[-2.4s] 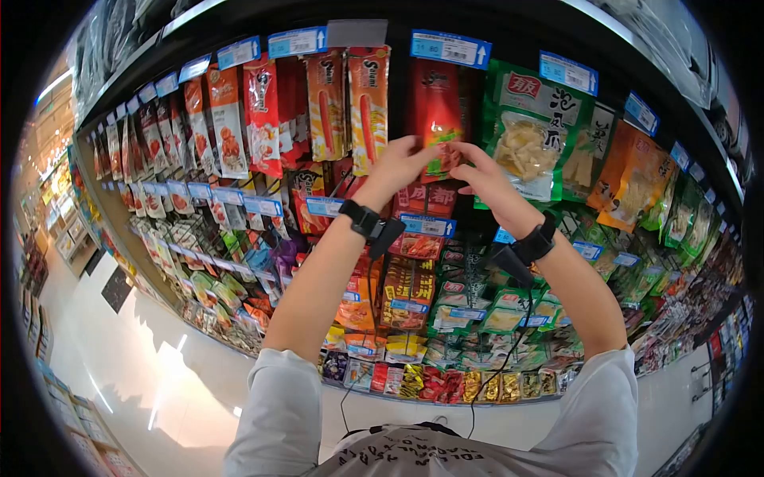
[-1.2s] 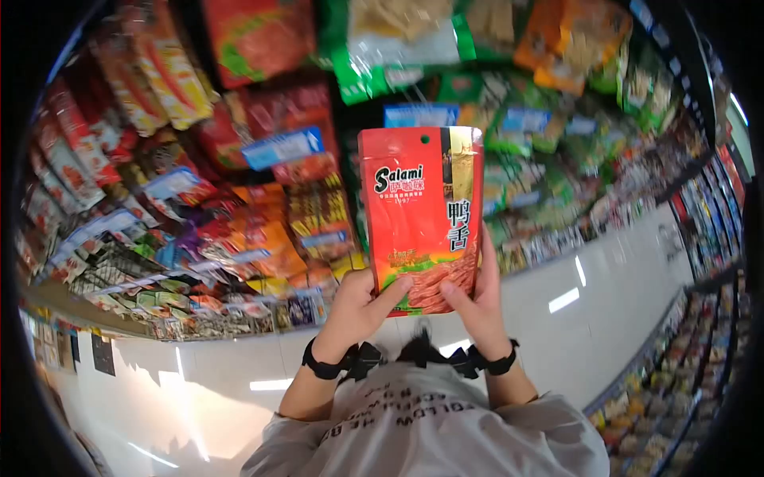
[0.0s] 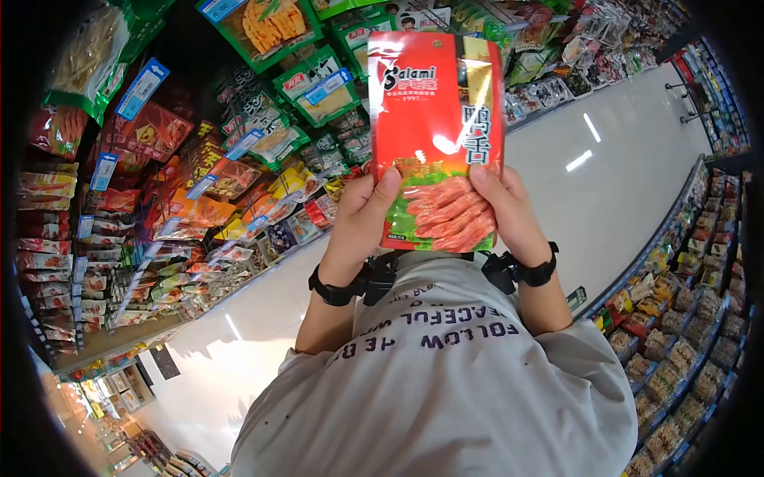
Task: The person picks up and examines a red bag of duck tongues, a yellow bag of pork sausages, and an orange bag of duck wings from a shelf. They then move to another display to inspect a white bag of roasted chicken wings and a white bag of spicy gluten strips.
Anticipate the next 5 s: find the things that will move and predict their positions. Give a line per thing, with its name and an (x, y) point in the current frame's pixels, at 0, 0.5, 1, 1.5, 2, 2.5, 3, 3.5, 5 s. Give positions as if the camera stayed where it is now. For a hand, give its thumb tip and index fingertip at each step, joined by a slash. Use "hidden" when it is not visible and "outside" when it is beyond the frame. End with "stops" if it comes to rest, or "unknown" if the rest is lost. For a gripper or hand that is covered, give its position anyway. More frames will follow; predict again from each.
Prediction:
red bag of duck tongues: (436, 141) (463, 154) (421, 173) (386, 154) (425, 167) (430, 169) (456, 207) (459, 217) (194, 244)
left hand: (392, 166)/(410, 188) (425, 172)/(445, 182) (377, 205)/(405, 197) (448, 216)/(427, 172) (455, 187)/(434, 165) (418, 169)/(429, 165) (442, 196)/(446, 203) (449, 203)/(455, 204) (201, 279)/(199, 258)
right hand: (474, 167)/(452, 165) (510, 169)/(484, 182) (474, 187)/(444, 196) (463, 235)/(458, 202) (490, 209)/(476, 193) (499, 207)/(476, 200) (501, 207)/(474, 198) (505, 213)/(473, 198) (196, 275)/(190, 272)

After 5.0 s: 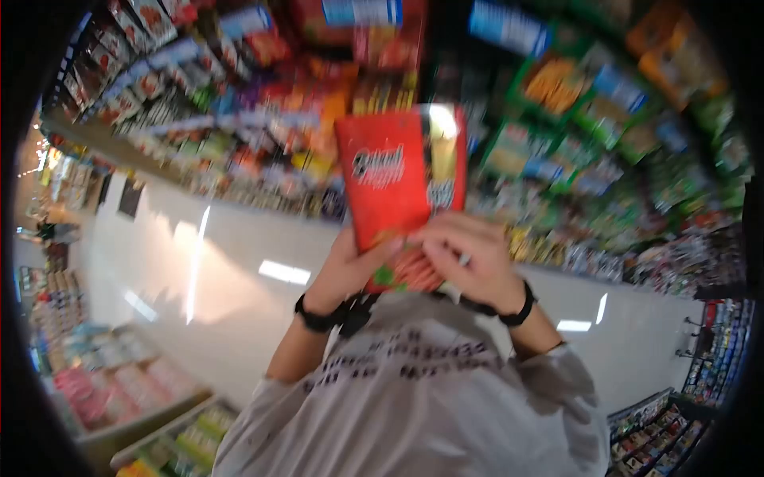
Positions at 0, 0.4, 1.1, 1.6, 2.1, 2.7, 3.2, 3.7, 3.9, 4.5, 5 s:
red bag of duck tongues: (403, 194) outside outside outside outside outside outside stops
yellow-orange pork sausage bag: hidden outside outside outside outside outside outside outside outside (359, 181) (478, 285)
left hand: (399, 240)/(402, 215) (258, 28)/outside outside outside outside outside outside unknown
right hand: (429, 245)/(423, 235) outside unknown

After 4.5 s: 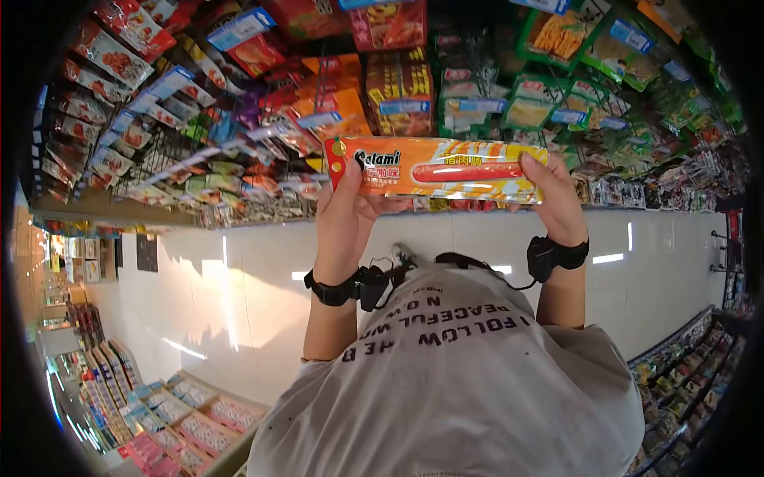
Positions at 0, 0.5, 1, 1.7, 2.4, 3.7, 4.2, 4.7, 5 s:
yellow-orange pork sausage bag: (436, 169) (583, 256) (636, 287) (651, 292) (637, 286) (641, 289) (659, 315) (642, 310) (618, 304)
left hand: (343, 164)/(369, 148) (483, 221)/(511, 211) (595, 256)/(594, 240) (585, 235)/(589, 222) (569, 252)/(552, 224) (626, 271)/(621, 264) (646, 265)/(643, 270) (616, 258)/(617, 257) (593, 256)/(592, 248)
right hand: (524, 157)/(508, 158) (619, 235)/(596, 239) (649, 268)/(635, 263) (665, 280)/(644, 278) (651, 274)/(635, 272) (609, 311)/(599, 301) (637, 333)/(628, 317) (627, 320)/(615, 305) (591, 335)/(583, 321)

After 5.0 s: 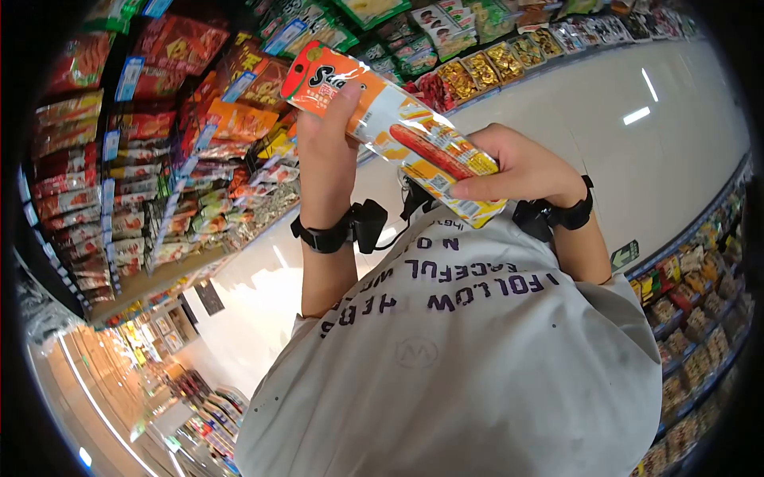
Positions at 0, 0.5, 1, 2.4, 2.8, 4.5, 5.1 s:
yellow-orange pork sausage bag: (394, 125) (358, 151) (293, 166) (61, 155) (54, 148) (63, 111) (63, 111)
left hand: (346, 91)/(357, 81) (295, 136)/(309, 120) (267, 169)/(278, 186) (36, 175)/(40, 162) unknown
right hand: (455, 196)/(444, 179) (414, 201)/(413, 195) (329, 203)/(298, 163) unknown

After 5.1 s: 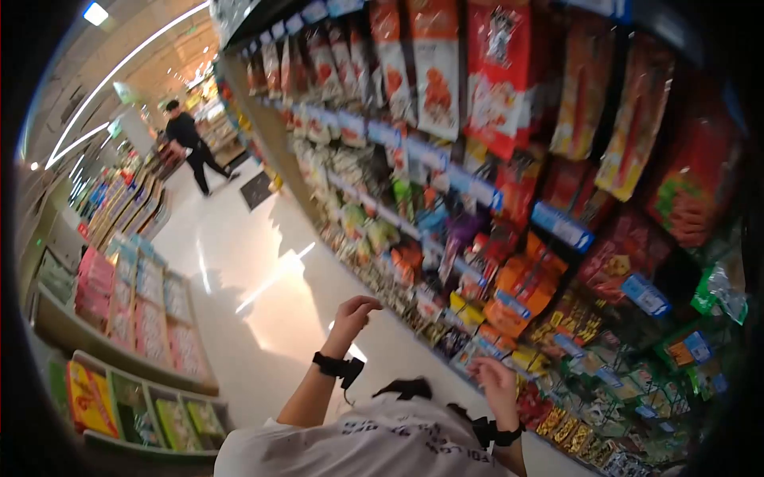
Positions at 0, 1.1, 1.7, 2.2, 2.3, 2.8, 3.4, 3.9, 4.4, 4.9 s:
orange and white duck wing bag: (392, 62) (392, 62) (388, 69) (323, 187) (314, 209) (298, 218) (338, 267) (396, 356) (395, 380) (431, 372)
left hand: (369, 304)/(377, 304) (358, 83)/(371, 64) (362, 77)/(376, 69) (302, 206)/(317, 193) (296, 225)/(310, 215) (283, 243)/(293, 237) (308, 287)/(328, 277) (341, 364)/(363, 355) (346, 381)/(377, 372) (377, 389)/(401, 375)
right hand: (485, 364)/(474, 362) (366, 107)/(381, 82) (358, 85)/(373, 85) (309, 204)/(320, 199) (305, 226)/(314, 223) (289, 232)/(299, 228) (357, 267)/(362, 268) (419, 349)/(426, 340) (443, 382)/(443, 369) (428, 383)/(434, 365)

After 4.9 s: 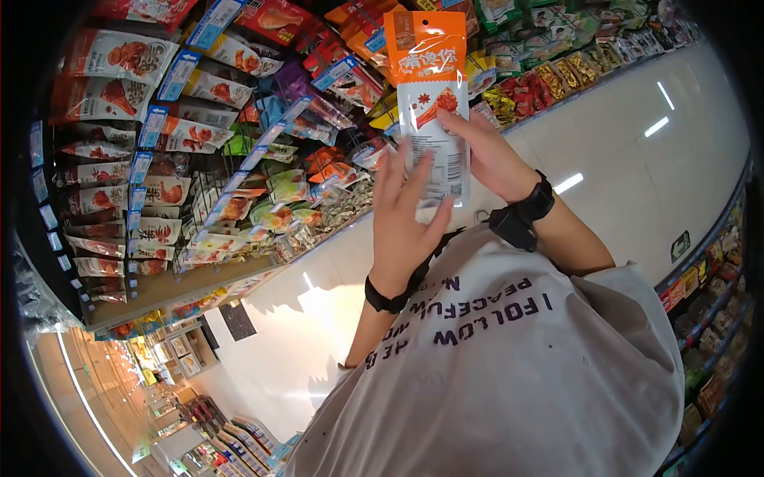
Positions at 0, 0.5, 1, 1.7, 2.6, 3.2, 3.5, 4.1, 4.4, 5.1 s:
orange and white duck wing bag: (431, 110) (451, 152) (441, 173) (443, 167) (457, 152) (436, 162) (405, 158) (231, 245) (173, 226) (94, 173)
left hand: (441, 196)/(424, 150) (447, 227)/(444, 207) (441, 235)/(439, 220) (431, 246)/(432, 227) (436, 203)/(425, 165) (385, 197)/(405, 180) (397, 227)/(378, 200) (291, 258)/(292, 232) (218, 242)/(223, 217) (107, 192)/(109, 171)
right hand: (444, 112)/(422, 107) (459, 134)/(449, 112) (460, 135)/(441, 138) (479, 143)/(457, 146) (464, 92)/(458, 100) (459, 120)/(459, 132) (420, 104)/(417, 111) (211, 210)/(199, 194) (144, 195)/(132, 172) unknown

